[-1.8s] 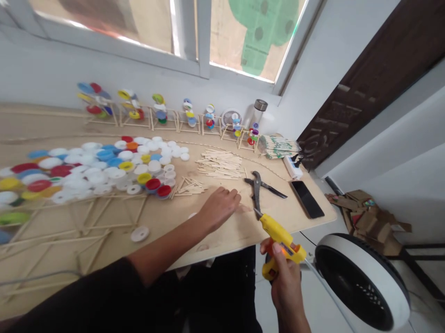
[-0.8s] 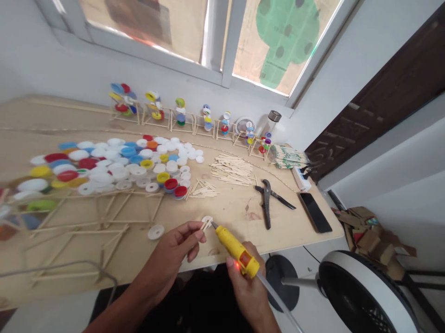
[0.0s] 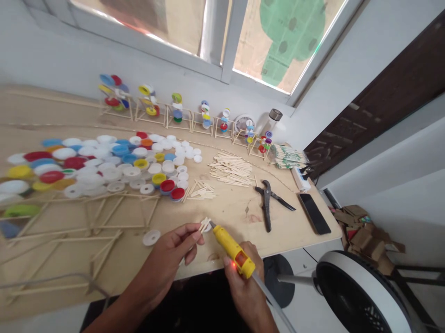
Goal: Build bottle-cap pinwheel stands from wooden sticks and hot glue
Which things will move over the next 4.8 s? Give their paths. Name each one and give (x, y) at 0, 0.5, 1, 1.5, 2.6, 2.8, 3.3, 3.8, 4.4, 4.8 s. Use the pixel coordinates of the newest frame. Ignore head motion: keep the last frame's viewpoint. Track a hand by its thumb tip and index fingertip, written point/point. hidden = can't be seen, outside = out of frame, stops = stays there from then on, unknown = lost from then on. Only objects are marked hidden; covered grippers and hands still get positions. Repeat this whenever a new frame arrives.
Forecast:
yellow hot glue gun: (233, 251) (235, 247) (230, 249) (229, 247) (276, 205) (275, 205) (279, 208) stops
white bottle cap with hole: (206, 225) (206, 225) (206, 225) (206, 225) (206, 225) (206, 225) (206, 225) (206, 225) (215, 222) (216, 222)
left hand: (205, 232)/(203, 231) (204, 231)/(204, 232) (205, 228)/(202, 228) (203, 229)/(202, 231) (197, 234)/(193, 233) (196, 233)/(194, 233) (198, 233)/(196, 231) (198, 230)/(196, 227) (205, 231)/(202, 230) (206, 231)/(202, 231)
right hand: (229, 257)/(233, 269) (231, 253)/(235, 263) (225, 254)/(230, 267) (225, 252)/(230, 263) (283, 209)/(278, 205) (284, 213)/(278, 203) (221, 244)/(224, 224) (207, 231)/(209, 213) (214, 230)/(214, 211) (214, 229)/(213, 211)

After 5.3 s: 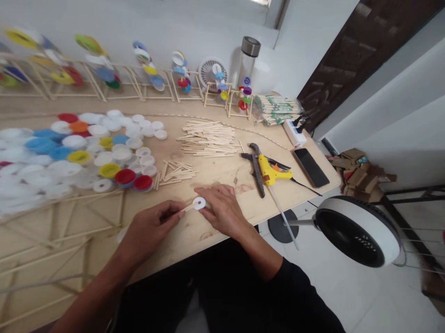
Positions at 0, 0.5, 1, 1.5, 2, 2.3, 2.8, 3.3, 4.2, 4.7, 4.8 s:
wooden stick: (186, 209) (186, 209) (186, 208) (185, 208) (183, 209) (180, 212) (165, 218) (184, 210) stops
wooden stick: hidden hidden hidden hidden hidden hidden (192, 229) (214, 200) stops
left hand: (188, 215)/(186, 214) (187, 214)/(186, 214) (185, 213)/(186, 215) (186, 214)/(185, 215) (180, 213)/(180, 213) (178, 215)/(177, 212) (189, 232)/(197, 224) (195, 210)/(196, 200) (194, 210)/(198, 204) stops
right hand: (200, 210)/(192, 192) (200, 209)/(192, 192) (199, 209)/(193, 191) (200, 210)/(193, 191) (200, 210)/(193, 192) (202, 208)/(197, 192) (186, 245)/(184, 242) (219, 202)/(216, 204) stops

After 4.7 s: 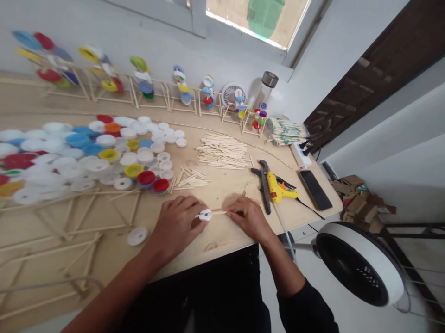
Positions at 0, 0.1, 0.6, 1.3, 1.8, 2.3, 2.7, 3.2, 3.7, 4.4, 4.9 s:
wooden stick: (197, 216) (197, 216) (197, 216) hidden hidden hidden (194, 218) (192, 244) (195, 248) (201, 234) (199, 218)
wooden stick: (222, 212) (223, 213) (224, 212) hidden hidden hidden (239, 211) (219, 201) (215, 199) (215, 197) (218, 215)
left hand: (203, 219)/(207, 214) (203, 219)/(208, 214) (203, 219)/(207, 214) (203, 219)/(208, 215) (202, 220)/(208, 215) (203, 220)/(208, 215) (196, 224)/(202, 209) (195, 228)/(200, 224) (198, 222)/(204, 217) (201, 236)/(195, 242) (203, 222)/(205, 213)
right hand: (228, 214)/(223, 214) (228, 214)/(224, 214) (229, 215)/(225, 209) (215, 223)/(207, 213) (213, 225)/(206, 213) (212, 226)/(206, 215) (209, 229)/(204, 215) (217, 237)/(210, 221) (213, 231)/(210, 219) (220, 211)/(212, 202) (222, 213)/(222, 219)

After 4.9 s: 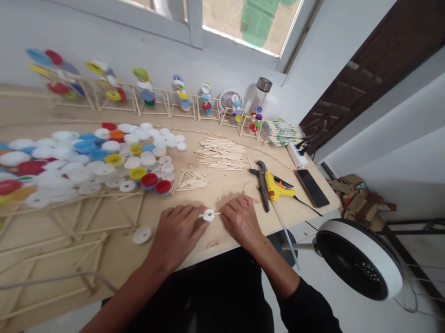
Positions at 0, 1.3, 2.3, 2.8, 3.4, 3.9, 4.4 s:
white bottle cap with hole: (209, 216) (206, 213) (217, 193) (198, 220) stops
wooden stick: (200, 216) (191, 219) (188, 211) (192, 214) (194, 212) stops
wooden stick: (218, 214) (215, 206) (209, 211) (205, 215) stops
left hand: (204, 220)/(205, 212) (192, 221)/(194, 214) (195, 215)/(194, 222) (199, 216)/(196, 227) (198, 216)/(198, 220) (198, 220)/(199, 224) (201, 217)/(201, 219)
right hand: (222, 212)/(222, 217) (221, 211)/(216, 213) (215, 216)/(210, 216) (208, 220)/(204, 220) (206, 222)/(201, 222) (206, 223)/(200, 226) (208, 222)/(201, 221)

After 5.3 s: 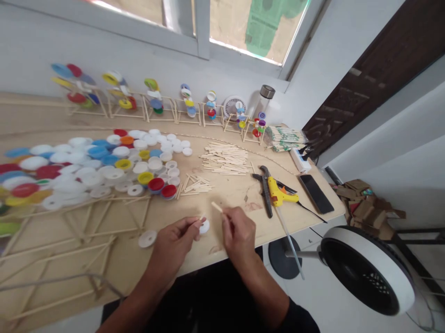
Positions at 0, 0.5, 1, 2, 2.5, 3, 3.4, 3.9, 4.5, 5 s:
wooden stick: (200, 221) (198, 220) (199, 215) (200, 218) (199, 216) (199, 217) (198, 218) (195, 219) (195, 216) (192, 215)
wooden stick: (218, 208) (221, 204) (209, 208) (214, 209) (209, 208) (210, 211) (206, 213) (205, 210) stops
left hand: (207, 222)/(203, 230) (206, 224)/(202, 228) (206, 219)/(204, 221) (201, 222)/(200, 234) (197, 222)/(200, 222) (196, 223)/(199, 224) (195, 225)/(198, 230) (196, 225)/(191, 241) (192, 223)/(194, 228) (190, 223)/(192, 226)
right hand: (227, 217)/(219, 216) (226, 214)/(219, 215) (219, 215)/(212, 216) (204, 214)/(205, 222) (202, 216)/(203, 223) (202, 216)/(202, 224) (202, 222)/(199, 226) (200, 219)/(200, 226) (199, 213)/(200, 222) (194, 216)/(196, 223)

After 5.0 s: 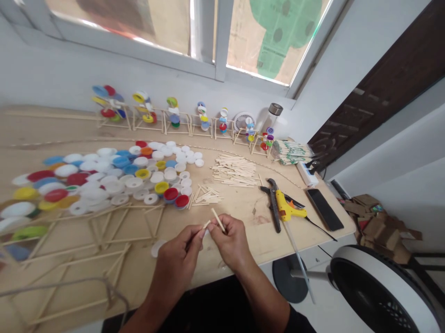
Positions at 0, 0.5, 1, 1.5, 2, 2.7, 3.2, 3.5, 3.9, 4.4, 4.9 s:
white bottle cap with hole: hidden hidden (207, 239) (208, 236) (208, 238) (207, 238) (210, 235) (209, 237) (206, 234) (201, 228) (201, 228)
wooden stick: (206, 226) (204, 232) (198, 225) (196, 223) (192, 229) (199, 243) (200, 242) (201, 240) (199, 239) (202, 232) (206, 233)
wooden stick: (218, 220) (218, 218) (220, 217) (226, 208) (229, 222) (211, 227) (214, 223) (215, 223) (232, 223) (224, 225) (216, 225)
left hand: (204, 234)/(205, 237) (204, 237)/(198, 255) (201, 229)/(204, 230) (201, 226)/(201, 232) (196, 233)/(193, 237) (204, 245)/(205, 235) (204, 244)/(204, 233) (206, 243)/(208, 232) (205, 241)/(205, 230) (206, 237)/(205, 239) (208, 240)/(208, 245)
right hand: (208, 227)/(209, 234) (215, 226)/(216, 234) (211, 225)/(215, 230) (221, 213)/(222, 220) (224, 226)/(224, 235) (213, 234)/(213, 237) (218, 232)/(217, 233) (220, 230)/(218, 233) (230, 224)/(230, 233) (217, 229)/(218, 236) (212, 231)/(211, 238)

